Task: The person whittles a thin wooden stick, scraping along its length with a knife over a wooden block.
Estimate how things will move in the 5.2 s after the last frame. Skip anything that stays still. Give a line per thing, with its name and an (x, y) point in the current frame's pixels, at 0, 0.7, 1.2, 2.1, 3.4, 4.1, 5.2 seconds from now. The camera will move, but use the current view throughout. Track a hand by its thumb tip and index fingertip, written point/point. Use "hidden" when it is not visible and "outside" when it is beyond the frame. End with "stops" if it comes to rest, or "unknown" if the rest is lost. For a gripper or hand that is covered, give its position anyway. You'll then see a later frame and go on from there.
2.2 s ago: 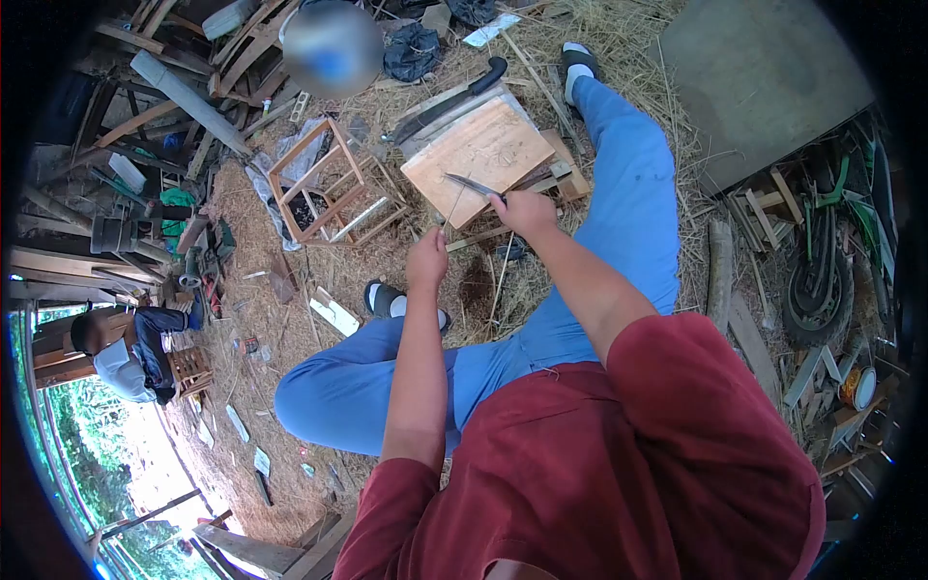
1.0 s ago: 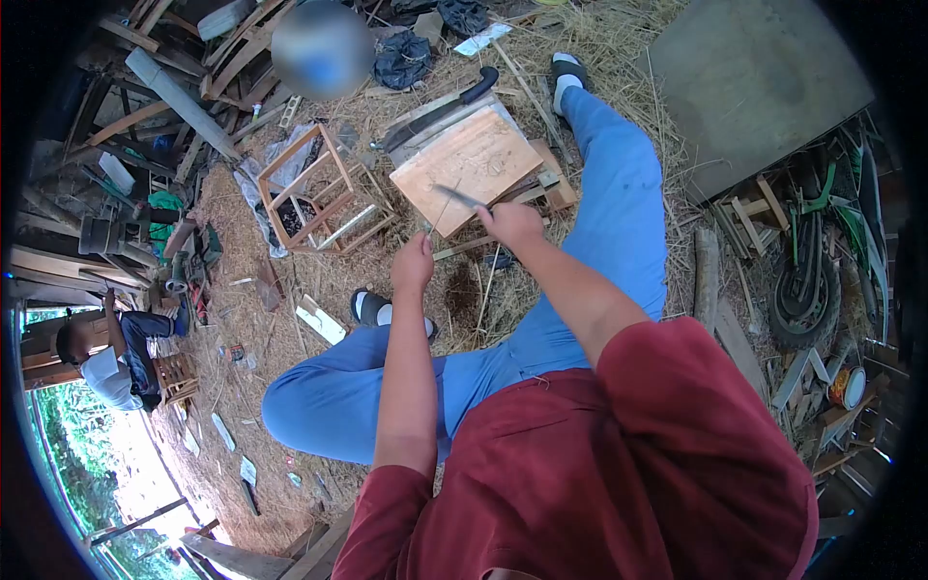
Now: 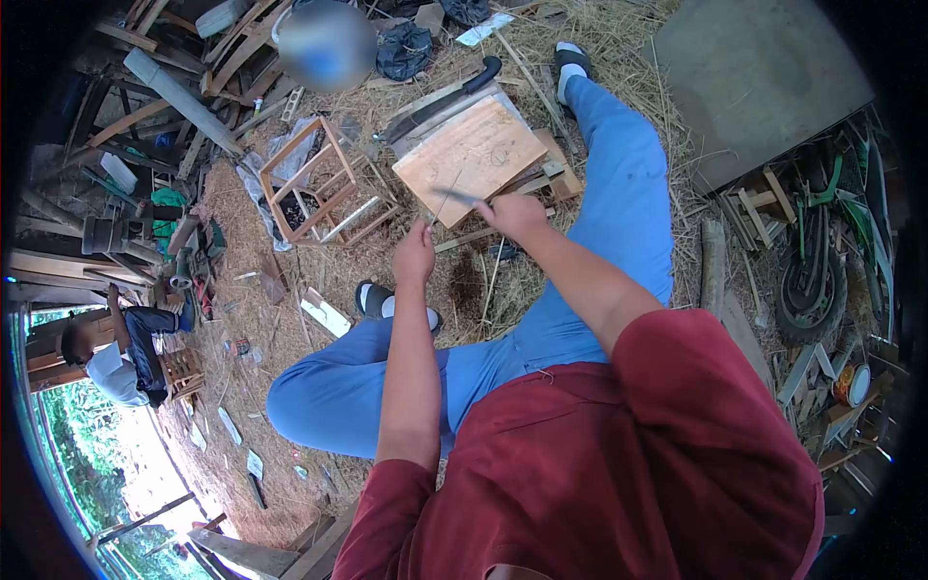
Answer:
small knife: (470, 200) (476, 200) (481, 173) (482, 176) (471, 189) (471, 190) (451, 204)
right hand: (484, 198)/(507, 213) (482, 205)/(508, 215) (487, 178)/(496, 188) (491, 186)/(503, 200) (479, 200)/(495, 213) (479, 202)/(492, 217) (461, 209)/(478, 223)

